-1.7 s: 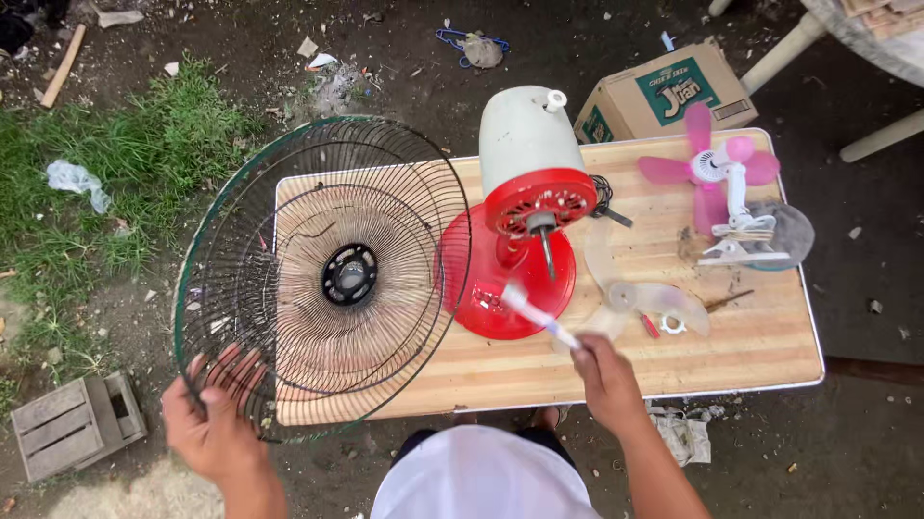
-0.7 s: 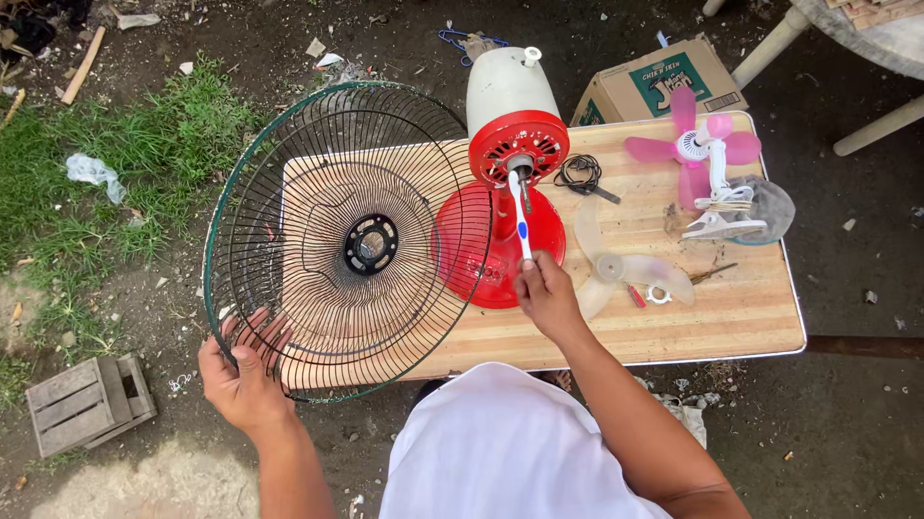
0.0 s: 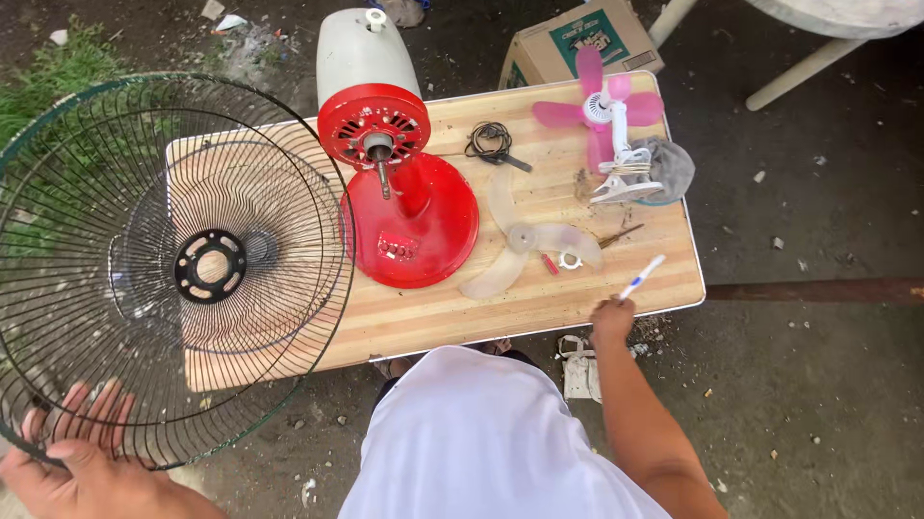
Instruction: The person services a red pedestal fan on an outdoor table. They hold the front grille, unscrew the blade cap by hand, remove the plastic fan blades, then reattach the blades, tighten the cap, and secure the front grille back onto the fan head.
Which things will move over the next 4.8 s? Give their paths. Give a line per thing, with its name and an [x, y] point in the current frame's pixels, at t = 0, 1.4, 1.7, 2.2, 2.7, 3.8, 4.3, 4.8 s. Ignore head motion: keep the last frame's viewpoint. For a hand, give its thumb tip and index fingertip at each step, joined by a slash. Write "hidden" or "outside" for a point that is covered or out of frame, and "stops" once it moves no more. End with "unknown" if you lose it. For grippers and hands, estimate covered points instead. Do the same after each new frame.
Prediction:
green-rimmed wire fan grille: [211, 265] [168, 229] [348, 227] [395, 213] [396, 173] [303, 118] [296, 113] [319, 117]
blue and white toothbrush: [640, 278] [612, 282] stops
left hand: [74, 450]/[47, 426] outside [33, 374]/[49, 302] [155, 211]/[115, 147] [201, 222]/[196, 202] [11, 152]/[24, 131] outside [17, 102]/[20, 90]
right hand: [621, 275]/[614, 279] [517, 221]/[510, 200] [566, 215]/[599, 165] [578, 202]/[556, 194] [557, 197]/[534, 195] [481, 179]/[469, 177] [462, 172]/[449, 175] [462, 179]/[450, 184]

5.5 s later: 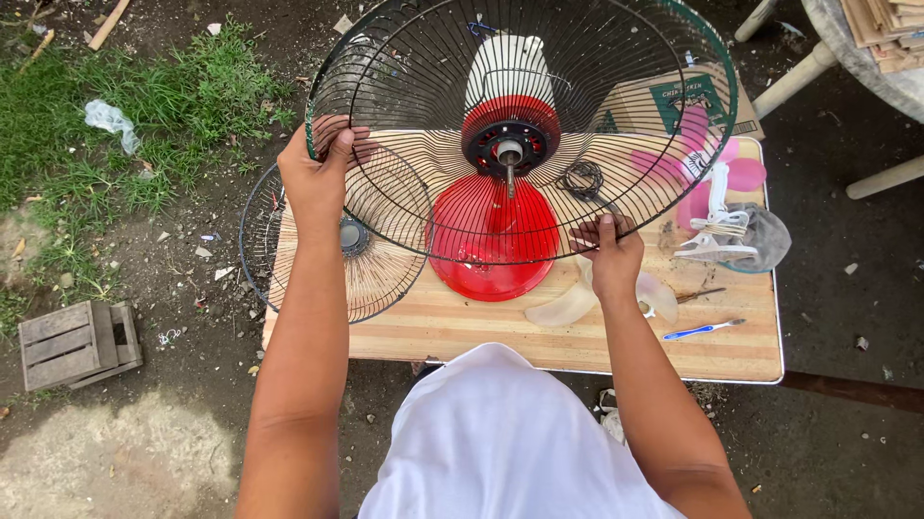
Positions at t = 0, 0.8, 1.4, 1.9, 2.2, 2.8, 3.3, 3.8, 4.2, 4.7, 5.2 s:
white plastic lock nut: [647, 310] [647, 310] [647, 310] [647, 310] [647, 310] [647, 310] [647, 310] [647, 310] [647, 310] [652, 322] [632, 324]
left hand: [349, 130]/[347, 118] [355, 138]/[352, 129] [355, 134]/[354, 127] [355, 138]/[352, 129] [353, 135]/[352, 128] [357, 134]/[354, 130] [351, 134]/[346, 129] [326, 142]/[320, 141] [340, 143]/[324, 144] [352, 148]/[335, 151] [364, 154]/[355, 152]
right hand: [607, 215]/[597, 218] [620, 207]/[611, 210] [623, 202]/[615, 204] [615, 202]/[605, 205] [617, 202]/[604, 207] [617, 206]/[609, 209] [615, 207]/[605, 209] [612, 292]/[607, 298] [626, 334]/[630, 329] [639, 324]/[648, 308] [619, 331]/[632, 320]

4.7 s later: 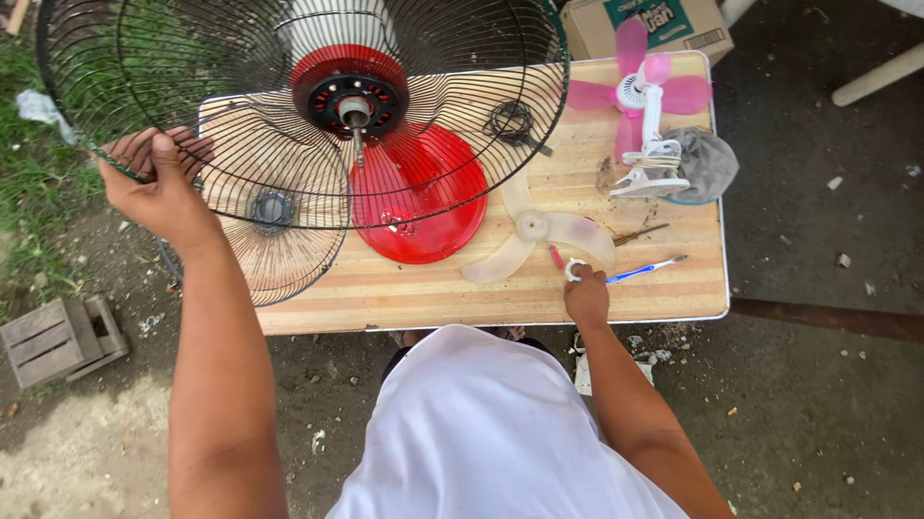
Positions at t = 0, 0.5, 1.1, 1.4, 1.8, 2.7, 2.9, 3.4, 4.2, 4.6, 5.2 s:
green-rimmed wire fan grille: [352, 107] [368, 105] [385, 111] [390, 106] [384, 101] stops
white plastic lock nut: [576, 270] [554, 275] [402, 162] [391, 128] [385, 118] [392, 116] [383, 117] [393, 119] [401, 113] stops
left hand: [157, 127]/[141, 133] [163, 133]/[158, 132] [172, 141]/[177, 142] [174, 138]/[181, 141] [170, 137]/[181, 140] [164, 133]/[175, 133] [173, 133]/[181, 137] stops
right hand: [563, 274]/[572, 256] [539, 285]/[552, 271] [372, 188]/[389, 152] [360, 152]/[376, 113] [346, 142]/[365, 102] [342, 133]/[384, 133] [332, 156]/[378, 124] [346, 181]/[374, 192] [372, 177]/[401, 185] [372, 178]/[402, 182] [361, 180]/[397, 152]

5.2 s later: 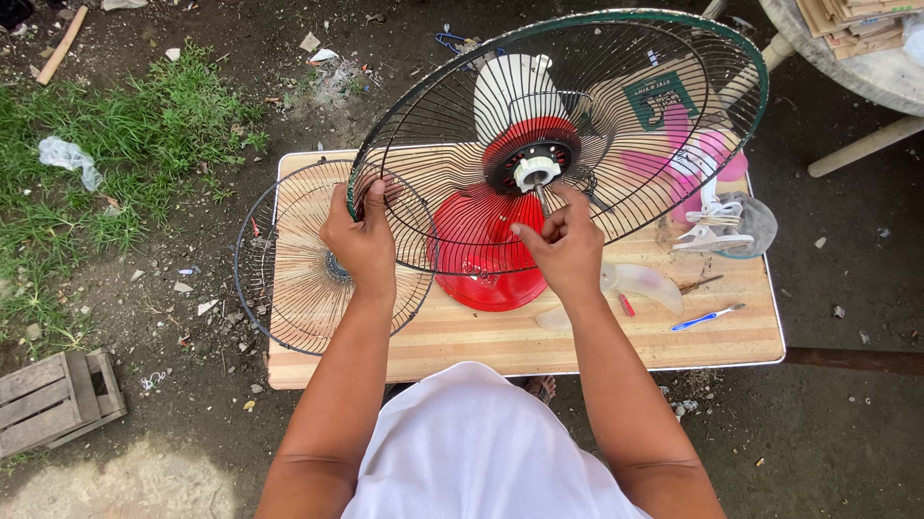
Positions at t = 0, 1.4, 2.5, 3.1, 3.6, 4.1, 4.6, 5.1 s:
white plastic lock nut: [537, 173] [531, 170] [523, 189] [543, 182] [543, 186] [542, 183] [543, 180] [536, 175]
left hand: [379, 178]/[372, 184] [378, 180]/[378, 179] [534, 77]/[543, 49] [539, 83]/[528, 87] [540, 86]/[527, 88] [537, 86]/[527, 90] [537, 80]/[527, 84] [529, 73]/[520, 77]
right hand: [518, 230]/[551, 206] [511, 185]/[554, 177] [506, 206]/[535, 179] [529, 177]/[557, 184] [523, 189]/[560, 182] [531, 204]/[561, 170] [516, 197]/[567, 177] [505, 191]/[555, 168]

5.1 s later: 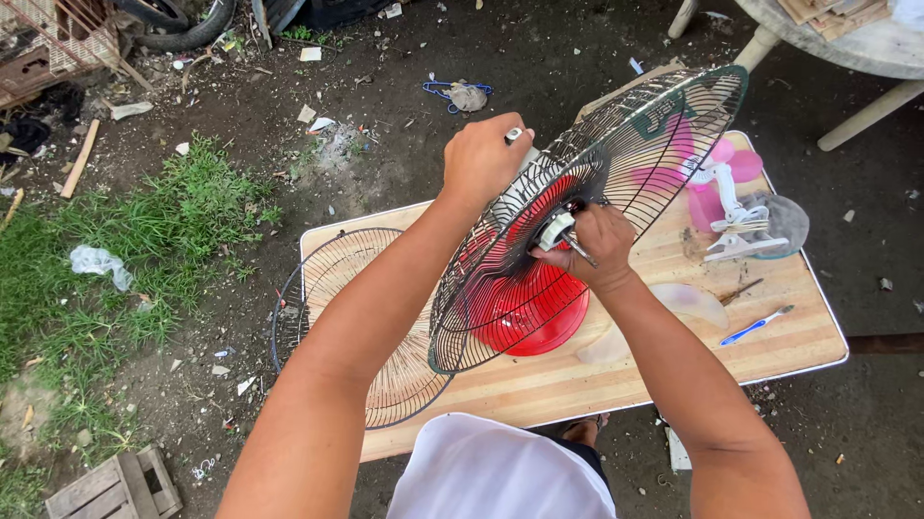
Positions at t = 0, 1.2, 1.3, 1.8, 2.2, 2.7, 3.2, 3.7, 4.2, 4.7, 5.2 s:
white plastic lock nut: [556, 229] [562, 233] [563, 232] [562, 238] [560, 243] [560, 237] [557, 239] [576, 245] [568, 234] stops
red fan with white motor housing: [537, 199] [540, 201] [541, 201] [543, 201] [543, 207] [539, 203] [535, 208] [549, 206] [548, 205] [565, 207] [556, 202]
left hand: [530, 134]/[521, 137] [537, 135]/[529, 139] [537, 135]/[528, 138] [539, 136]/[530, 141] [538, 142]/[530, 144] [537, 139]/[529, 144] [535, 140]/[528, 143] [550, 142]/[540, 145] [556, 143]/[545, 130] [418, 328]/[417, 262] [388, 290]/[387, 270]
right hand: [527, 250]/[573, 220] [561, 230]/[591, 235] [563, 228]/[593, 233] [570, 222]/[585, 231] [571, 223]/[585, 235] [575, 216]/[589, 238] [573, 215]/[585, 239] [563, 264]/[594, 232] [584, 275]/[608, 238] [717, 199]/[745, 168] [713, 181]/[717, 175]

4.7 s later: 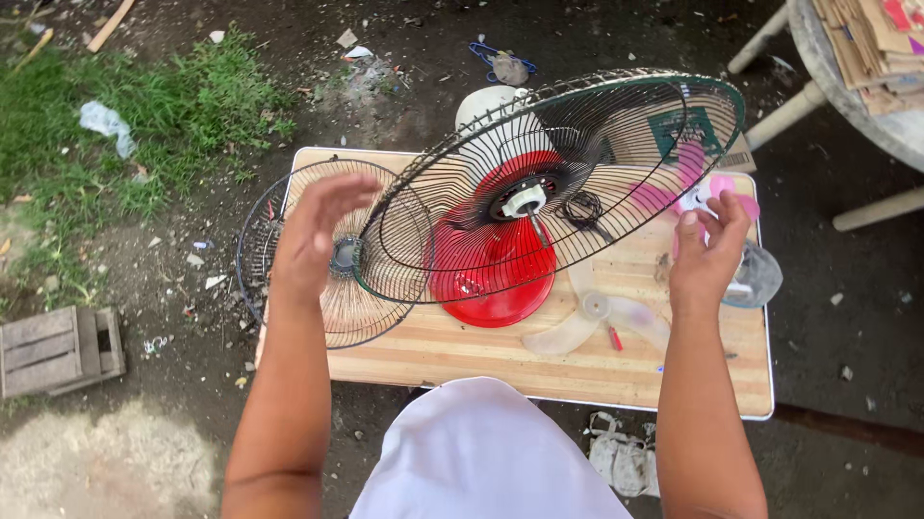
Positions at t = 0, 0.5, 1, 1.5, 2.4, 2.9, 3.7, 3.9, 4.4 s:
green-rimmed wire fan grille: [521, 193] [502, 185] [494, 184] [500, 178] [513, 192] [512, 192] [515, 174] [523, 169] [529, 189]
red fan with white motor housing: [511, 167] [510, 163] [502, 161] [503, 151] [515, 163] [513, 166] [513, 146] [520, 140] [526, 163]
left hand: [325, 237]/[355, 181] [327, 205]/[338, 189] [322, 203]/[324, 185] [360, 218]/[364, 209] [363, 232]/[363, 221] [362, 251]/[355, 237] [346, 219]/[354, 237] [353, 212]/[359, 234] [352, 255]/[367, 262]
right hand: [685, 219]/[721, 195] [682, 197]/[689, 192] [652, 237]/[667, 216] [633, 248]/[627, 254] [621, 272]/[624, 270] [632, 262]/[627, 261] [647, 242]/[629, 249] [654, 235]/[635, 244] [636, 256]/[611, 258]

